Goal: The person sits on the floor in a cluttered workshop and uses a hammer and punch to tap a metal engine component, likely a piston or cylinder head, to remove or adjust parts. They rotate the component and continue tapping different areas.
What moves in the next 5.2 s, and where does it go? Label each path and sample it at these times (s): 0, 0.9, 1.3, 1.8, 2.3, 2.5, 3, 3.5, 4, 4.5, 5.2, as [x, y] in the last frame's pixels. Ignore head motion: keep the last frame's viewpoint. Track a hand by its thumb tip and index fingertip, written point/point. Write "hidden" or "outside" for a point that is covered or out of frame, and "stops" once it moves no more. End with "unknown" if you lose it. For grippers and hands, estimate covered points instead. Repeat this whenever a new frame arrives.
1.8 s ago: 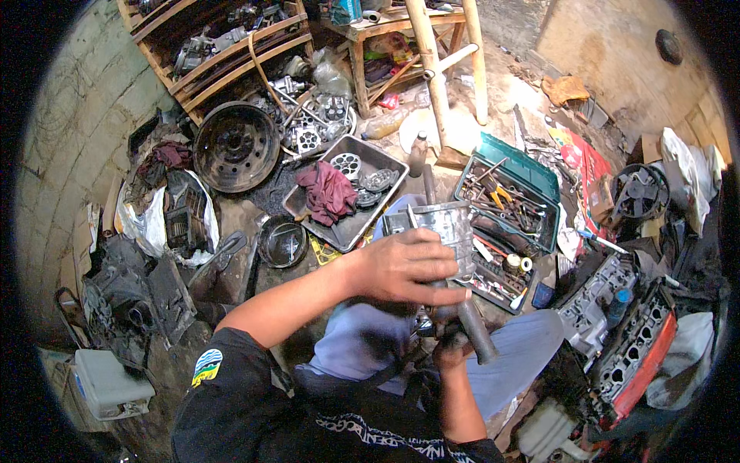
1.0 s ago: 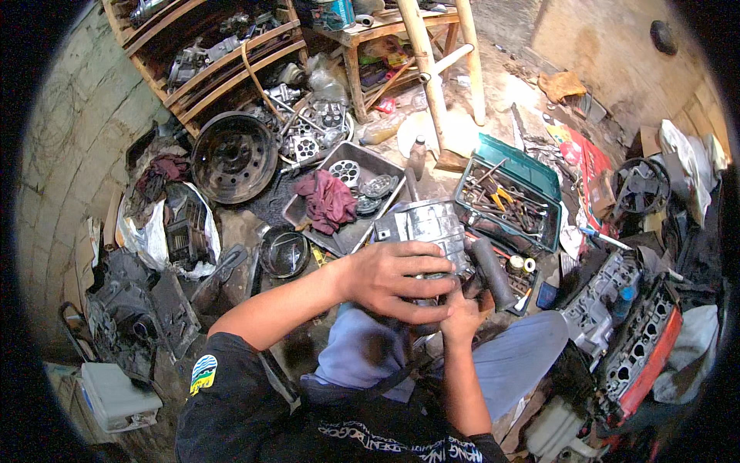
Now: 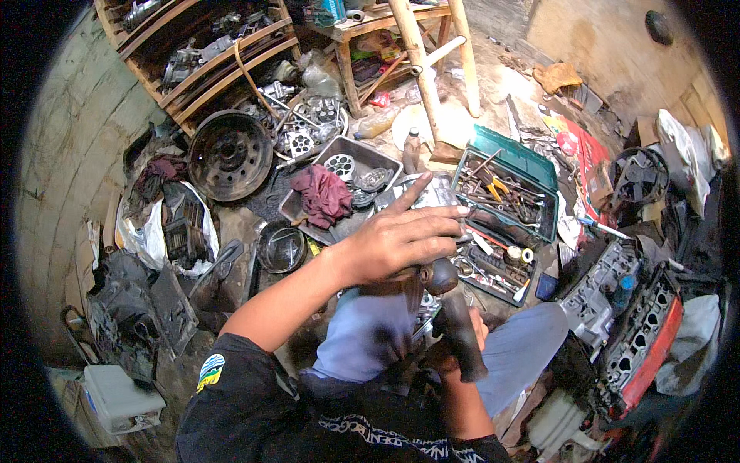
silver metal cylinder block with shaft: [425, 199] [432, 190] [426, 187] [428, 190] [429, 190] [430, 190] [429, 189] [431, 201] [429, 228] [421, 240] [447, 259]
hammer with long metal handle: [459, 336] [464, 336] [454, 323] [466, 314] [435, 316] [425, 314] [489, 373] [457, 357] [484, 263] [489, 282] [515, 288]
amber-handled screwdriver (punch): [438, 275] [421, 252] [410, 242] [432, 261] [430, 259] [431, 258] [426, 257] [424, 265] [397, 279] [311, 230] [368, 245]
left hand: [433, 249]/[454, 246] [420, 247]/[441, 228] [417, 242]/[431, 220] [428, 255]/[445, 234] [425, 254]/[443, 232] [426, 252]/[442, 232] [422, 250]/[439, 230] [425, 257]/[430, 236] [420, 281]/[407, 256] [324, 265]/[323, 203] [400, 254]/[380, 216]
right hand: [438, 324]/[445, 311] [438, 319]/[446, 311] [427, 314]/[440, 294] [440, 297]/[441, 271] [418, 302]/[431, 267] [421, 302]/[430, 266] [455, 334]/[455, 325] [440, 319]/[449, 307] [447, 271]/[471, 248] [456, 273]/[470, 256] [459, 293]/[468, 272]

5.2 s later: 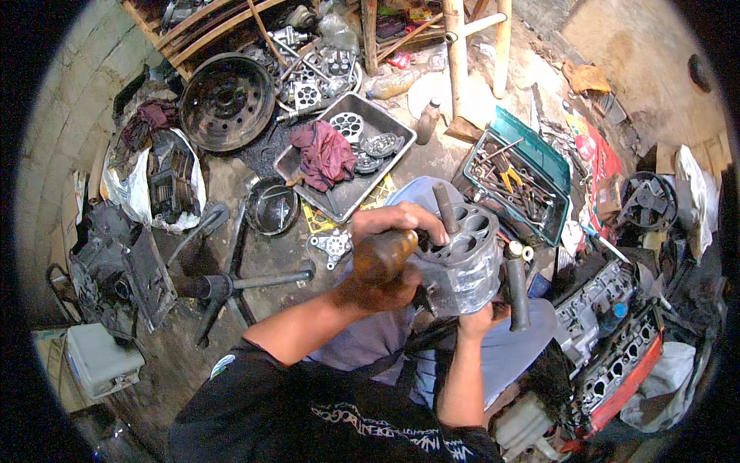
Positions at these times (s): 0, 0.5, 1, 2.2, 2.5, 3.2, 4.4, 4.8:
silver metal cylinder block with shaft: [459, 259] [472, 254] [453, 238] [459, 231] [461, 231] [462, 236] [491, 238] [505, 236]
hammer with long metal handle: [516, 294] [517, 289] [509, 281] [504, 273] [508, 273] [515, 274] [524, 273] [526, 272]
amber-handled screwdriver (punch): [385, 255] [414, 180] [428, 357] [468, 347] [478, 346] [424, 374] [470, 342] [482, 324]
left hand: [424, 274]/[404, 218] [464, 195]/[445, 160] [434, 374]/[454, 360] [471, 335]/[488, 343] [478, 334]/[497, 340] [451, 358]/[440, 351] [489, 316]/[492, 302] [509, 302]/[511, 287]
right hand: [458, 287]/[471, 266] [461, 284]/[479, 266] [463, 279]/[481, 259] [451, 280]/[453, 274] [454, 280]/[456, 275] [467, 281]/[468, 279] [491, 264]/[488, 255] [492, 264]/[495, 253]

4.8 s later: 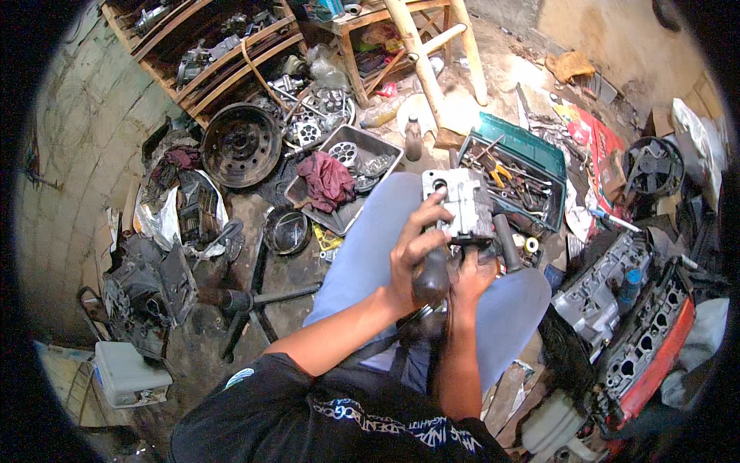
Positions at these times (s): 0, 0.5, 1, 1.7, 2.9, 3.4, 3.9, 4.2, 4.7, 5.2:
silver metal cylinder block with shaft: [459, 205] [441, 221] [433, 235] [432, 276] [431, 285] [447, 279] [457, 282] [460, 280] [471, 298] [471, 298]
hammer with long metal handle: [505, 245] [441, 301] [436, 306] [433, 337] [446, 323] [442, 325] [442, 329] [449, 330] [457, 335] [446, 339]
amber-handled screwdriver (punch): [431, 275] [418, 266] [395, 250] [401, 244] [405, 243] [415, 238] [424, 246] [434, 256] stops
left hand: [462, 257]/[445, 233] [434, 256]/[420, 231] [417, 246]/[401, 229] [410, 243]/[401, 241] [414, 248]/[409, 247] [424, 241]/[421, 243] [434, 247]/[433, 250] [444, 260]/[438, 260] stops
right hand: [467, 242]/[471, 233] [459, 255]/[460, 253] [454, 265]/[464, 259] [448, 282]/[459, 285] [455, 276]/[464, 283] [474, 273]/[478, 287] [479, 285]/[482, 291] [476, 290]/[481, 291] [510, 308]/[508, 311] [493, 316]/[489, 316]

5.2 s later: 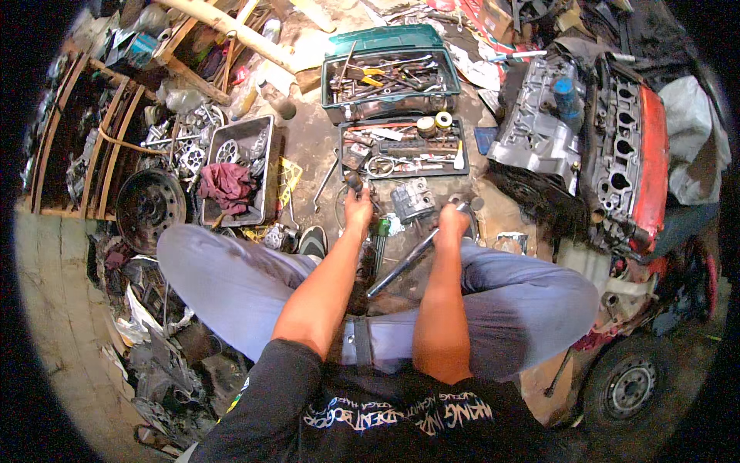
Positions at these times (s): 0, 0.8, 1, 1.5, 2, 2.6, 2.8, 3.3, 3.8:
amber-handled screwdriver (punch): [354, 183] [401, 186] [402, 192] [374, 203] [383, 223] [353, 191] [351, 192] [378, 181] [382, 180]
left hand: [365, 187]/[360, 187] [411, 191]/[403, 189] [407, 197]/[398, 192] [387, 201]/[383, 201] [397, 224]/[384, 219] [362, 184]/[354, 187] [365, 187]/[350, 183] [391, 184]/[381, 169] [395, 186]/[384, 171]
right hand: [446, 205]/[443, 208] [443, 214]/[444, 219] [431, 209]/[432, 212] [419, 205]/[432, 204] [428, 221]/[438, 214] [467, 209]/[463, 213] [468, 210]/[464, 213] [459, 209]/[466, 214] [462, 211]/[458, 212]

